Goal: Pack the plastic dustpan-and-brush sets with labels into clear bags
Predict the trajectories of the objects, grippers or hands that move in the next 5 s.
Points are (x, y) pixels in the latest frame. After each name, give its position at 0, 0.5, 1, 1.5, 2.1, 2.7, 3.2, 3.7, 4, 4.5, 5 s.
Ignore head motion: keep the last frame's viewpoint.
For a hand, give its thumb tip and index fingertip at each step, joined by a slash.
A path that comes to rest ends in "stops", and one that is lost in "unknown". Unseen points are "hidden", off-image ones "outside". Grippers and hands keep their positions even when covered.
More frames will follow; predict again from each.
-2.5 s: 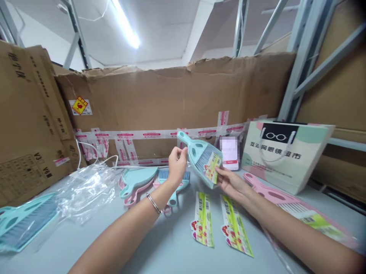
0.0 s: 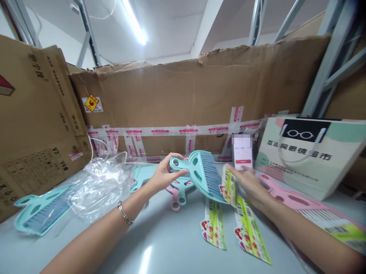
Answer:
teal dustpan: (201, 172) (149, 155) (149, 169) (145, 174) (150, 173) stops
teal brush with blue bristles: (201, 170) (186, 142) (180, 187) (185, 175) (195, 191) stops
pink dustpan: (303, 209) (303, 209) (303, 209) (303, 209) (303, 209) (293, 190) (207, 171) (201, 167) (198, 164) (226, 169) (219, 172)
pink brush with white bristles: (305, 210) (305, 210) (305, 210) (305, 210) (305, 210) (281, 182) (199, 168) (194, 165) (192, 161) (210, 166) (212, 169)
clear plastic bag: (317, 225) (317, 225) (317, 225) (317, 225) (317, 225) (300, 212) (217, 179) (206, 172) (206, 164) (208, 164) (108, 164)
yellow-green paper label: (238, 192) (231, 200) stops
yellow-green paper label: (345, 235) (345, 235) (345, 235) (345, 235) (345, 235) (297, 200) (219, 189) (222, 183) (238, 190) (273, 206) (273, 206)
left hand: (188, 172)/(184, 160) (142, 161)/(134, 154) (146, 179)/(140, 181) (144, 181)/(140, 182) (145, 176)/(143, 166) (184, 168)/(184, 163) (186, 151)/(174, 143) (176, 152)/(164, 149) (174, 152)/(161, 149) (202, 180)/(202, 164) (106, 162)/(96, 154)

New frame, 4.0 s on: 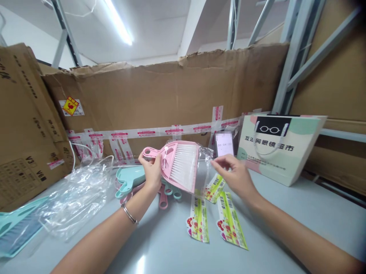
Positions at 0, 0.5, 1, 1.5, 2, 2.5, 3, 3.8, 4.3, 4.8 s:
pink dustpan: (179, 164) (190, 168) (193, 171) (152, 175) (143, 167) (125, 205) outside outside hidden outside
pink brush with white bristles: (176, 161) (189, 165) (194, 167) (161, 173) (149, 155) (206, 158) (205, 181) (149, 252) (141, 250) (146, 235)
clear plastic bag: (189, 163) (190, 162) (93, 170) (88, 166) stops
yellow-green paper label: (218, 186) (250, 202) stops
left hand: (160, 153)/(148, 151) (184, 179)/(185, 163) (90, 168)/(78, 161) (149, 169)/(151, 155) (132, 162)/(130, 153) (136, 161)/(148, 150) (158, 181)/(170, 168) (158, 179)/(164, 168) (158, 182)/(165, 169) (163, 185)/(166, 169)
right hand: (215, 161)/(216, 162) (210, 166)/(219, 163) (211, 166)/(220, 162) (186, 166)/(192, 161) (167, 159)/(169, 158) (210, 155)/(216, 156) (210, 156)/(213, 152) (167, 186)/(167, 183) (162, 183)/(163, 180) (162, 179)/(169, 167)

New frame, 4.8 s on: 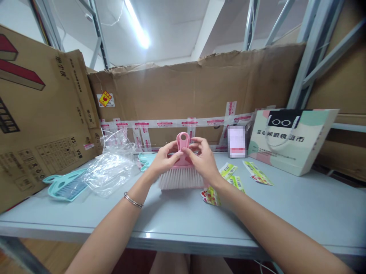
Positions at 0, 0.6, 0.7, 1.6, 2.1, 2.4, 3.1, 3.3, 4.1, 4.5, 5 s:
pink dustpan: (182, 166) (182, 167) (182, 167) (177, 166) (179, 168) (178, 164) (187, 157) (187, 158) (185, 156) (188, 153) (189, 154)
pink brush with white bristles: (182, 166) (183, 166) (182, 166) (177, 163) (179, 165) (177, 162) (185, 154) (184, 154) (183, 153) (186, 149) (187, 151)
yellow-green paper label: (210, 196) (210, 196) (210, 196) (210, 196) (216, 179) (252, 157) (191, 163) (193, 163) (185, 163) (189, 159) (189, 159)
left hand: (184, 153)/(186, 143) (182, 147)/(186, 148) (182, 147)/(186, 148) (176, 155)/(178, 153) (176, 162)/(177, 154) (174, 157)/(174, 157) (185, 155)/(186, 147) (189, 162)/(188, 147) (175, 163)/(177, 150) (173, 155)/(174, 151) (139, 155)/(140, 152)
right hand: (184, 149)/(189, 142) (183, 147)/(184, 148) (182, 147)/(185, 148) (213, 174)/(217, 168) (207, 169)/(211, 165) (240, 135)/(242, 137) (196, 151)/(205, 152) (196, 151)/(205, 152) (189, 163)/(188, 158) (192, 159)/(192, 155) (192, 159)/(193, 155)

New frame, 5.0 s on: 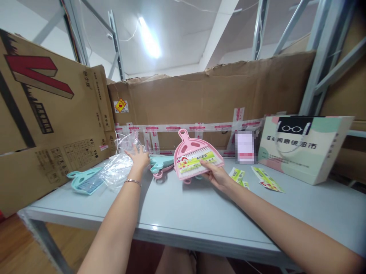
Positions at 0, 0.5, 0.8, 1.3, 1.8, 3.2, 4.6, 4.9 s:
pink dustpan: (196, 157) (195, 157) (191, 159) (192, 161) (195, 155) (186, 162) (187, 166) (184, 162)
pink brush with white bristles: (194, 154) (193, 154) (189, 156) (190, 157) (194, 152) (185, 158) (186, 163) (184, 161)
clear plastic bag: (129, 148) (129, 148) (144, 141) (184, 136) (186, 135) (186, 150) (188, 162) (187, 161)
yellow-green paper label: (197, 161) (195, 162) (191, 164) (192, 165) (195, 160) (188, 166) (187, 162) (184, 157)
left hand: (149, 157)/(149, 154) (151, 145)/(147, 146) (153, 140)/(150, 135) (172, 153)/(180, 148) (181, 151)/(184, 151) (183, 171)/(183, 161) (180, 169)/(183, 165) (173, 161)/(175, 161)

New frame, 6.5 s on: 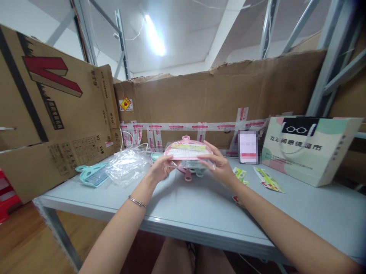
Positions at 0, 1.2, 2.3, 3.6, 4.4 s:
teal dustpan: (156, 157) (156, 157) (156, 157) (156, 157) (173, 157)
pink dustpan: (187, 151) (193, 153) (213, 145) (334, 204) (334, 204)
pink brush with white bristles: (187, 151) (193, 151) (212, 142) (331, 200) (331, 200)
clear plastic bag: (188, 153) (191, 155) (211, 148) (337, 213) (337, 213)
yellow-green paper label: (188, 147) (191, 153) (214, 142) (338, 202) (338, 202)
left hand: (174, 156)/(178, 151) (178, 157)/(176, 155) (178, 155)/(181, 155) (140, 128)/(151, 136) (168, 156)/(164, 160)
right hand: (201, 162)/(199, 157) (203, 158)/(202, 150) (230, 143)/(228, 146) (304, 150)/(309, 146) (219, 156)/(217, 157)

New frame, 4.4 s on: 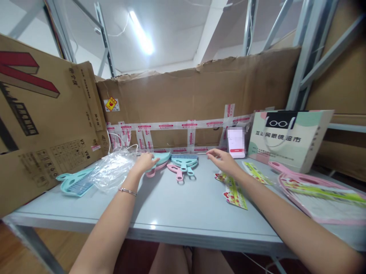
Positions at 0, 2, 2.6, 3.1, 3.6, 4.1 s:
teal dustpan: (161, 158) (184, 163) (164, 148) (160, 147) (178, 167) (182, 165)
teal brush with blue bristles: (185, 161) hidden (185, 163) (209, 137) (186, 165) (187, 163)
left hand: (158, 157)/(154, 162) (169, 148)/(177, 154) (151, 143)/(153, 143) (150, 143)/(151, 140) (177, 149)/(181, 151) (176, 150)/(181, 149)
right hand: (208, 154)/(207, 155) (200, 156)/(197, 152) (194, 168)/(185, 165) (221, 139)/(219, 133) (193, 155)/(187, 151) (197, 152)/(193, 146)

